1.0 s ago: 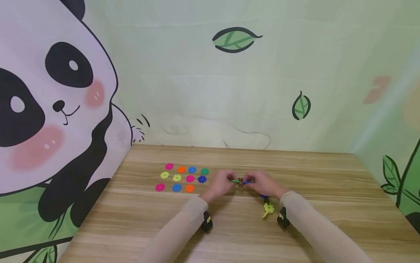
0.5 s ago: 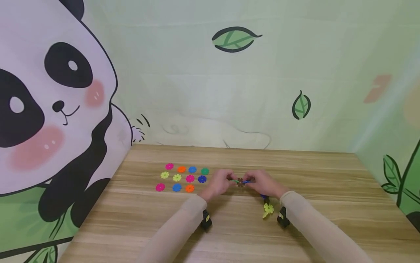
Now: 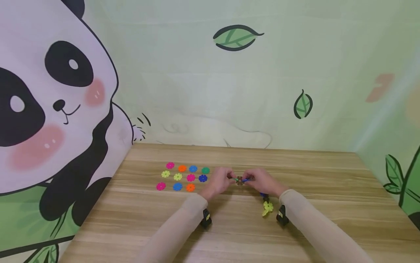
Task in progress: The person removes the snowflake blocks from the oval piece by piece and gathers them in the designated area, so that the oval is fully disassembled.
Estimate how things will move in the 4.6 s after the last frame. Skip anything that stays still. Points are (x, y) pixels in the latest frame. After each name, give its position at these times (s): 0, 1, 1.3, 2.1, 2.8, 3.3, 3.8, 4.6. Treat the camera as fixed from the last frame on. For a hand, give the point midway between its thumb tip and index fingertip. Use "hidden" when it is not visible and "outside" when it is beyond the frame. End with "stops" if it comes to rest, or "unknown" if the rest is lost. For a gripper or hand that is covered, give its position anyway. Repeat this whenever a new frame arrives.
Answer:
green snowflake block: (235, 178) (233, 178) (230, 179) (210, 179) (205, 190) (204, 189) (204, 187) hidden
left hand: (232, 177) (229, 176) (227, 176) (210, 176) (204, 188) (203, 186) (205, 183) (226, 174)

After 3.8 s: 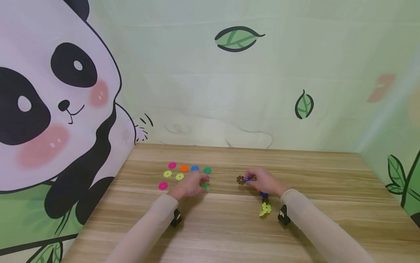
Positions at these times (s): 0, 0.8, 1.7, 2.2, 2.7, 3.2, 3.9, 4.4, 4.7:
brown snowflake block: (240, 180) (239, 180) (238, 181) (237, 181) (236, 182) (236, 182) (229, 181) (219, 173) (217, 173)
left hand: (207, 183) (227, 174) (232, 176) (233, 176) (233, 177) (232, 177) (227, 176) (217, 170) (216, 170)

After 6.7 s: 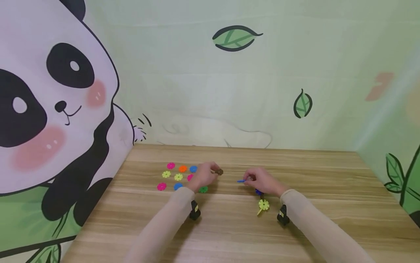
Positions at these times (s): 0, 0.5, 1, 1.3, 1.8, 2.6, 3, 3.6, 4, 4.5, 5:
light blue snowflake block: (241, 181) (241, 180) (239, 181) (239, 182) (237, 181) (236, 181) (236, 179) (234, 178) (227, 177) (212, 173) (214, 177)
left hand: (215, 169) (225, 175) (232, 178) (233, 179) (232, 179) (235, 178) (234, 177) (232, 176) (226, 174) (213, 170) (213, 174)

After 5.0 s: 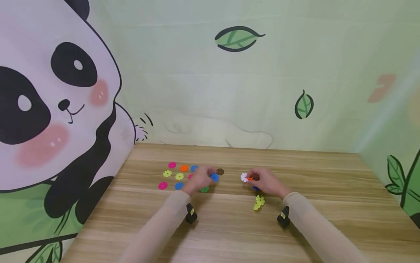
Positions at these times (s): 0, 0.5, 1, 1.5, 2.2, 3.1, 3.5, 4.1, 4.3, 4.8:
white snowflake block: (244, 177) (244, 177) (244, 178) (243, 177) (241, 179) (237, 182) stops
left hand: (214, 174) (218, 176) (218, 177) (218, 172) (231, 173) (232, 178) stops

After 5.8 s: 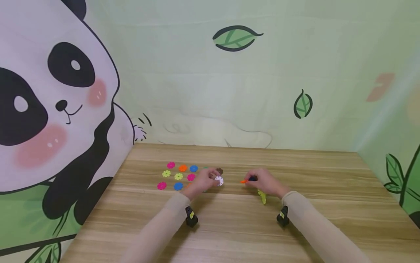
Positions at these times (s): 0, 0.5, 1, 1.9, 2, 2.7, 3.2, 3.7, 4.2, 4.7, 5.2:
white snowflake block: (219, 180) (217, 190) (217, 192) stops
orange snowflake block: (244, 182) (244, 182) (244, 181) (242, 182) (243, 183) (241, 182) (240, 182) (240, 182) (239, 182) (237, 180) (226, 173)
left hand: (218, 176) (215, 186) (214, 187) (226, 181) (229, 180) (235, 180) (234, 180) (234, 179) (235, 179) (233, 178) (225, 172)

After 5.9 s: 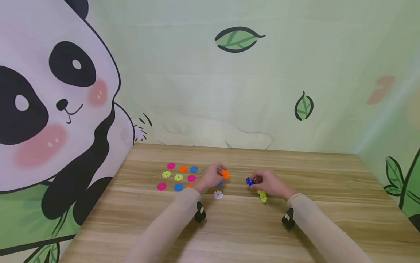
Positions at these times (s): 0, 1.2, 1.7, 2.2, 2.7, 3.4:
left hand: (223, 171) (227, 170) (227, 169) (231, 175) (237, 178) (234, 180)

